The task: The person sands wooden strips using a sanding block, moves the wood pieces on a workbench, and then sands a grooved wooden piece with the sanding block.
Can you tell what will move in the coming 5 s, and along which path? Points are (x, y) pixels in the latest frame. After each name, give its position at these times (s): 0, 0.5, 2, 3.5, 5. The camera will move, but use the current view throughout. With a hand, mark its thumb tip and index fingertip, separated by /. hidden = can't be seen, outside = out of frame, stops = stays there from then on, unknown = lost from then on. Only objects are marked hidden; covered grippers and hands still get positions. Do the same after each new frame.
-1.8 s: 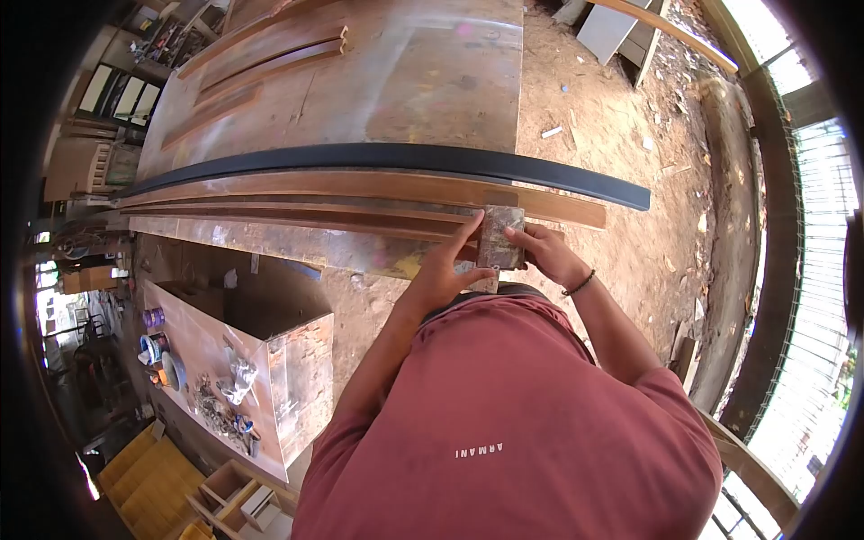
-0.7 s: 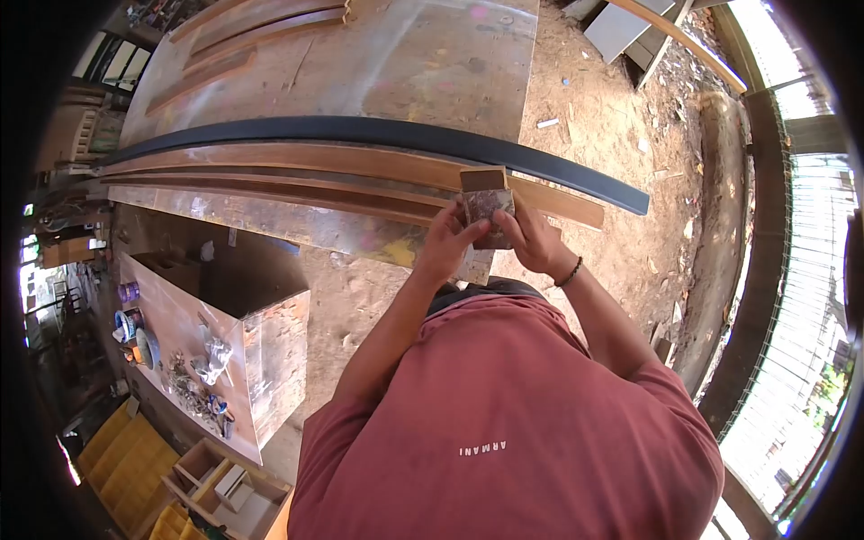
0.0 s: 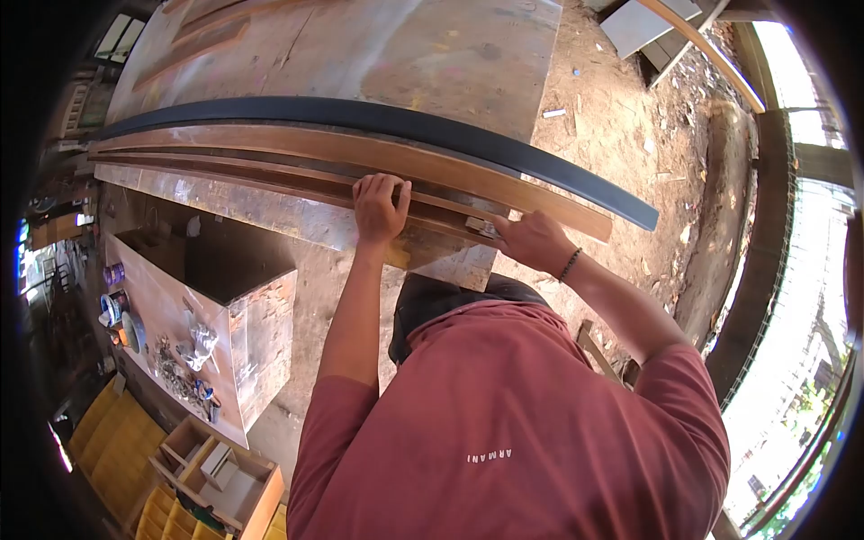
wooden sanding block with sandpaper: (482, 225) (492, 232) (459, 221) (356, 197) (364, 194)
left hand: (407, 182)/(402, 185) (404, 186)/(400, 189) (390, 179)/(390, 176) (277, 155)/(274, 162) (270, 157)/(276, 161)
right hand: (496, 239)/(505, 226) (501, 247)/(516, 233) (468, 234)/(482, 219) (367, 210)/(380, 189) (361, 206)/(384, 195)

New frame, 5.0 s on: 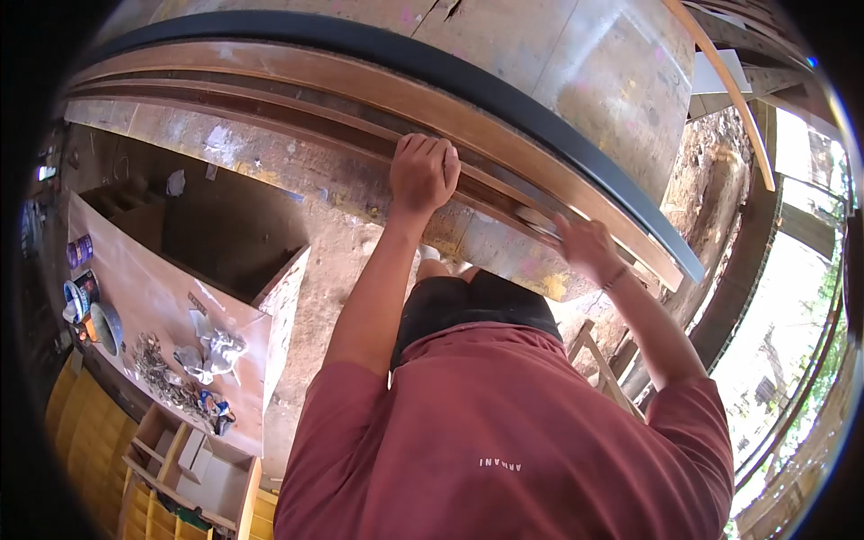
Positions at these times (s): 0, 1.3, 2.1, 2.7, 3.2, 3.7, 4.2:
wooden sanding block with sandpaper: (539, 221) (386, 148) (278, 113) (301, 120) (280, 114) (244, 105) (209, 98)
left hand: (454, 146)/(450, 151) (247, 78)/(241, 79) (236, 79)/(237, 83) (202, 83)/(210, 80) (164, 76)/(164, 78) stops
right hand: (540, 237)/(559, 229) (394, 167)/(413, 151) (285, 128)/(302, 110) (304, 134)/(324, 116) (277, 127)/(298, 109) (242, 115)/(259, 100) (208, 108)/(223, 91)

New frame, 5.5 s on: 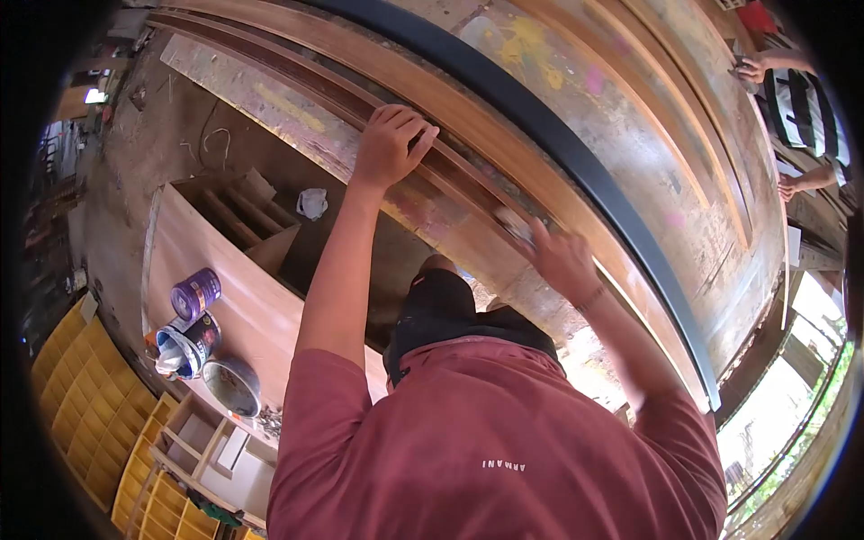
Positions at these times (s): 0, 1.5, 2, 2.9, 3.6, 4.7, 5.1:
wooden sanding block with sandpaper: (514, 224) (358, 109) (311, 82) (287, 66) (218, 37) (214, 35) (183, 25)
long grooved wooden strip: (466, 182) (466, 182) (466, 182) (466, 182) (466, 182) (466, 182) (217, 29)
left hand: (434, 130)/(425, 127) (280, 45)/(304, 49) (265, 31)/(261, 33) (259, 30)/(262, 36) (203, 44)/(202, 16) (168, 30)/(158, 27) (161, 23)/(175, 22)
right hand: (518, 246)/(533, 225) (364, 131)/(382, 111) (312, 96)/(333, 84) (283, 78)/(304, 63) (216, 47)/(232, 34) (209, 43)/(224, 30) (178, 32)/(191, 21)

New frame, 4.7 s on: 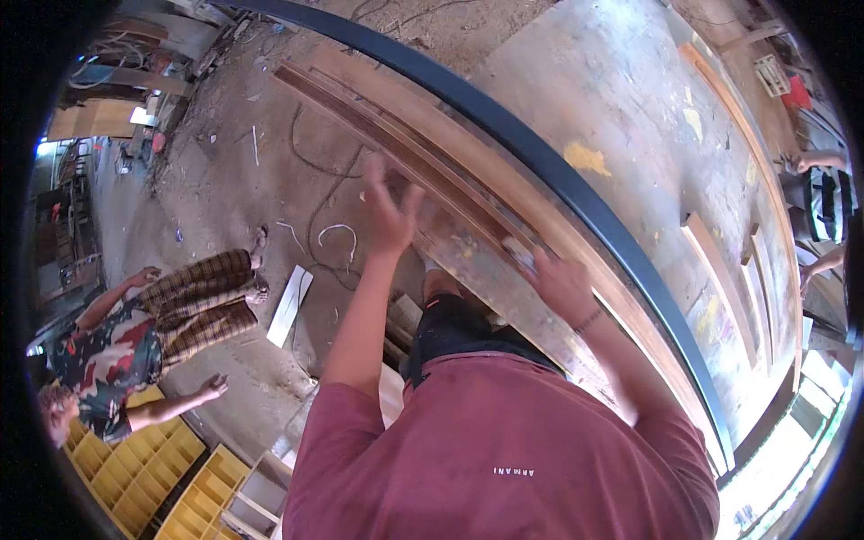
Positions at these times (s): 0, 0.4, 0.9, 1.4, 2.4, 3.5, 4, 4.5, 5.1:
wooden sanding block with sandpaper: (520, 252) (421, 168) (384, 141) (512, 243) (279, 70) (368, 128) (483, 222) (256, 60) (345, 112)
long grooved wooden strip: (497, 229) (519, 239) (503, 225) (473, 207) (384, 160) (399, 144) (426, 170) (456, 192) (495, 221)
left hand: (423, 187)/(379, 154) (332, 112)/(348, 113) (336, 111)/(350, 114) (323, 92)/(337, 98) (262, 77)/(292, 55) (267, 81)/(294, 59) (263, 80)/(292, 59) (274, 71)/(293, 60) (295, 79)/(300, 82)
right hand: (520, 268)/(536, 254) (423, 185)/(442, 174) (383, 157)/(404, 141) (510, 255)/(531, 248) (280, 79)/(293, 69) (364, 139)/(386, 129) (481, 233)/(498, 226) (257, 67)/(267, 59) (341, 102)/(359, 114)

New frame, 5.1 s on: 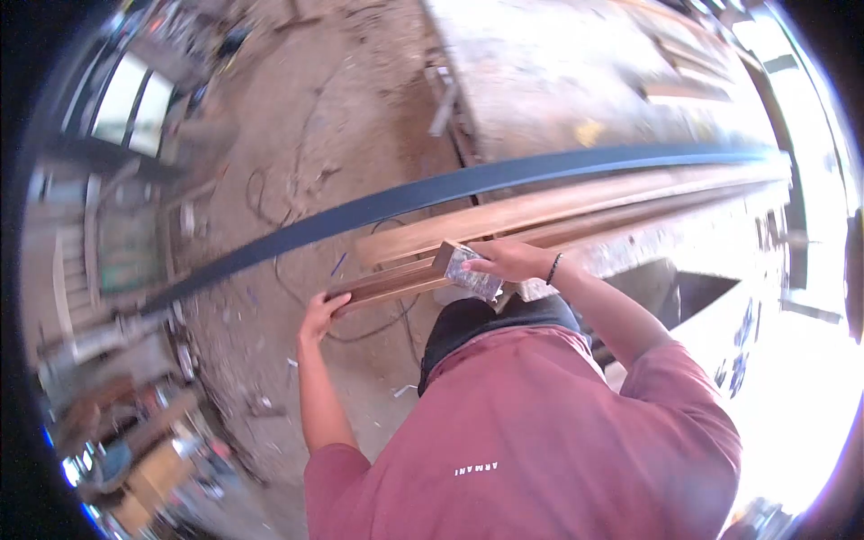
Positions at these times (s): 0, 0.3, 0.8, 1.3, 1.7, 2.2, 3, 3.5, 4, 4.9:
wooden sanding block with sandpaper: (467, 270) (506, 307) (541, 369) (502, 396) (466, 412) (453, 434) (520, 437) (554, 424) (621, 374) (643, 307)
long grooved wooden strip: (594, 224) (605, 216) (609, 207) (649, 234) (648, 245) (661, 165) stops
left hand: (348, 295)/(348, 293) (335, 295)/(334, 288) (322, 293)/(317, 282) (383, 307)/(382, 294) (408, 311)/(406, 288) (457, 298)/(456, 272) (547, 253)/(541, 236) (602, 244)/(597, 227) (627, 241)/(629, 224) (637, 242)/(635, 226)
right hand: (465, 267)/(468, 261) (507, 302)/(502, 300) (549, 367)/(541, 365) (509, 392)/(504, 400) (471, 409)/(469, 414) (457, 430)/(454, 437) (531, 435)/(520, 436) (561, 426)/(553, 427) (627, 374)/(616, 376) (646, 303)/(637, 315)

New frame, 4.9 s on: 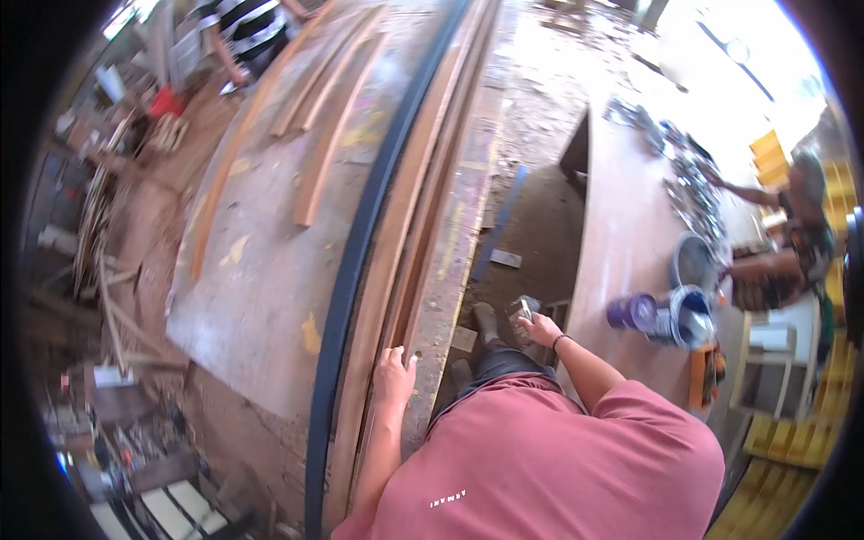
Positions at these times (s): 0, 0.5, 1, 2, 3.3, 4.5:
wooden sanding block with sandpaper: (522, 320) (529, 288) (531, 258) (532, 195) (527, 135) (489, 97)
left hand: (414, 358)/(400, 347) (395, 341)/(374, 336) (393, 337)/(382, 338) (407, 280)/(397, 274) (459, 169)/(449, 165) (478, 87)/(471, 93)
right hand: (516, 320)/(529, 325) (524, 284)/(533, 285) (527, 258)/(537, 258) (525, 193)/(536, 199) (529, 125)/(522, 135) (490, 82)/(477, 97)

